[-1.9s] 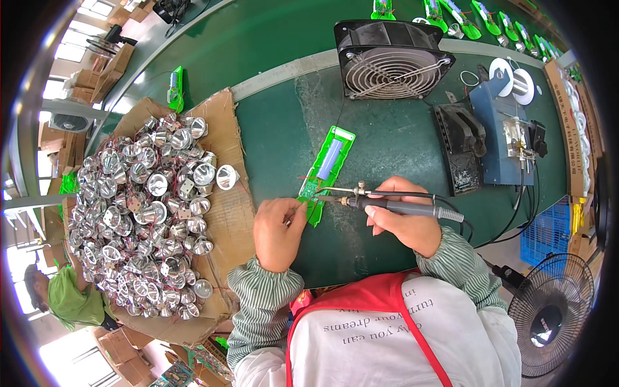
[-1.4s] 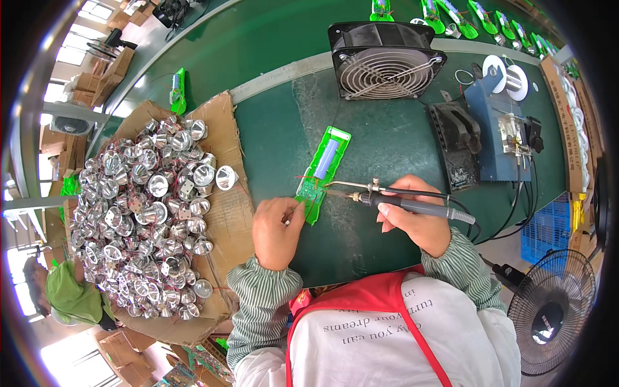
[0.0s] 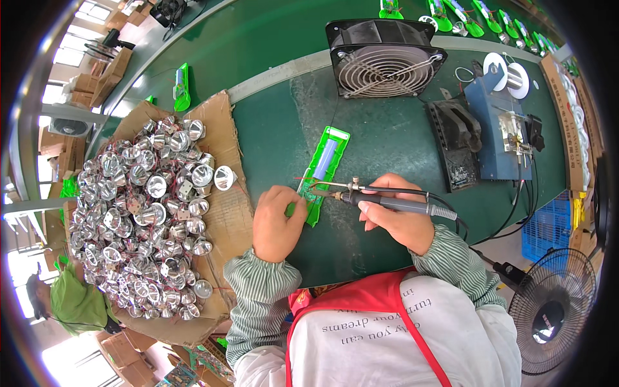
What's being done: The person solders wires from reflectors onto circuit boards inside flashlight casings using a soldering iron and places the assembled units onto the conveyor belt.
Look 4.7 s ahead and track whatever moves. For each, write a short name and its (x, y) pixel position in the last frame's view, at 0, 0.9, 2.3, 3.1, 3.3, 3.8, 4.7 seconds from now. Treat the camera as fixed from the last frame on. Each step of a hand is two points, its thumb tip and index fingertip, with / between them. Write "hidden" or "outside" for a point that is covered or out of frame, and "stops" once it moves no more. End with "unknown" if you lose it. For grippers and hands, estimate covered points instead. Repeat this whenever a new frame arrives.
soldering iron with gray handle: hidden (412, 199) (419, 175) (434, 196) (434, 202) (421, 213) (374, 213)
green flashlight casing: (182, 87) (182, 87) (194, 72) (308, 186) stops
silver reflector with wires: (224, 178) (224, 178) (224, 178) (224, 178) (224, 178) (244, 195) hidden
left hand: (301, 203)/(297, 202) (302, 205)/(297, 204) (204, 88)/(182, 72) (294, 225)/(283, 195) (224, 223)/(221, 207) (239, 214)/(242, 207) (293, 221)/(289, 220)

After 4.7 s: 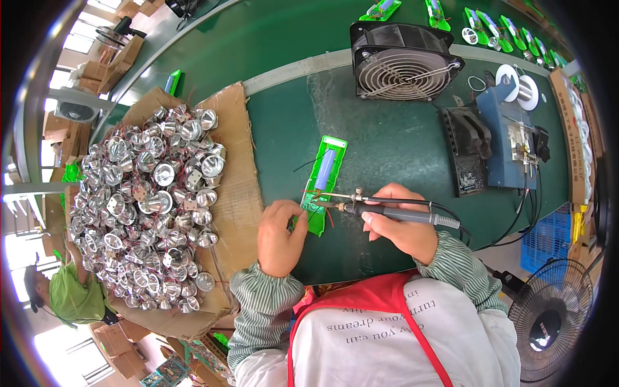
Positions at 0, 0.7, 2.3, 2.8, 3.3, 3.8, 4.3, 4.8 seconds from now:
soldering iron with gray handle: (387, 212) (393, 211) (390, 214) (403, 211) (422, 202) (438, 189) (437, 179) (437, 179)
green flashlight casing: (322, 184) (322, 184) (322, 184) (322, 184) (317, 176) (327, 40) (381, 5) (381, 5)
green flashlight casing: (173, 83) (173, 83) (173, 83) (173, 83) (173, 83) (173, 83) (195, 58) (193, 68)
silver reflector with wires: hidden hidden hidden hidden (298, 232) (341, 108) (367, 32) (367, 32)
left hand: (304, 217)/(299, 215) (303, 216)/(300, 215) (306, 224)/(301, 222) (306, 223)/(301, 221) (307, 220)/(293, 199) (319, 65)/(310, 51) (214, 67)/(203, 52) (186, 88)/(178, 74)
right hand: (369, 218)/(370, 210) (374, 216)/(378, 207) (370, 218)/(373, 214) (385, 215)/(388, 205) (404, 204)/(405, 196) (420, 189)/(422, 181) (419, 178)/(421, 174) (422, 179)/(425, 171)

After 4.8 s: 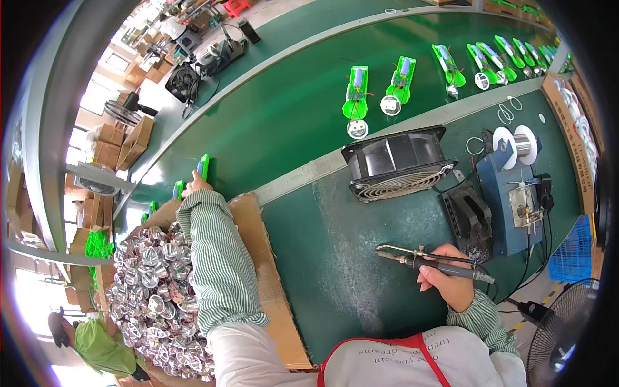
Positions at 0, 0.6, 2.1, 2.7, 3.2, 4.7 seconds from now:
soldering iron with gray handle: (440, 267) (438, 273) (442, 303) (426, 312) (405, 309) (408, 307)
green flashlight casing: (201, 170) (222, 189) (345, 284) stops
left hand: (199, 186)/(188, 172) (228, 199)/(208, 173) (253, 225)/(240, 225) (319, 313)/(315, 311) (330, 314)/(325, 314) (325, 310)/(321, 309)
right hand: (426, 270)/(429, 262) (425, 277)/(427, 267) (426, 307)/(428, 297) (410, 318)/(412, 309) (389, 316)/(390, 307) (392, 314)/(395, 305)

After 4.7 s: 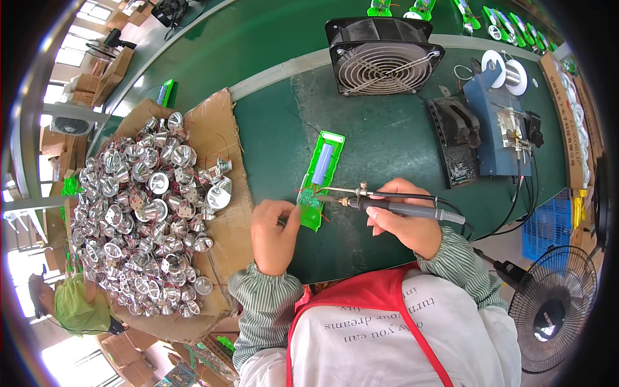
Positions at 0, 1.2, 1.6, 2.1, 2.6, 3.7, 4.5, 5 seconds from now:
soldering iron with gray handle: (392, 206) (417, 201) (437, 198) (458, 195) (455, 206) (398, 209) (403, 207) (426, 205)
green flashlight casing: (319, 179) (319, 179) (319, 179) (317, 186) (304, 194) (310, 193) (311, 194) (316, 193)
silver reflector with wires: (282, 222) hidden (304, 244) (309, 238) (351, 186) (369, 183) stops
left hand: (295, 213)/(291, 211) (301, 215)/(295, 214) (285, 217)/(282, 208) (289, 186)/(317, 176) (282, 207)/(277, 190) (307, 203)/(307, 198) (307, 202)/(307, 199) (305, 202)/(302, 189)
right hand: (373, 211)/(376, 202) (398, 206)/(399, 194) (416, 198)/(415, 193) (438, 194)/(434, 188) (434, 208)/(431, 192) (377, 214)/(378, 207) (382, 213)/(386, 204) (406, 208)/(409, 196)

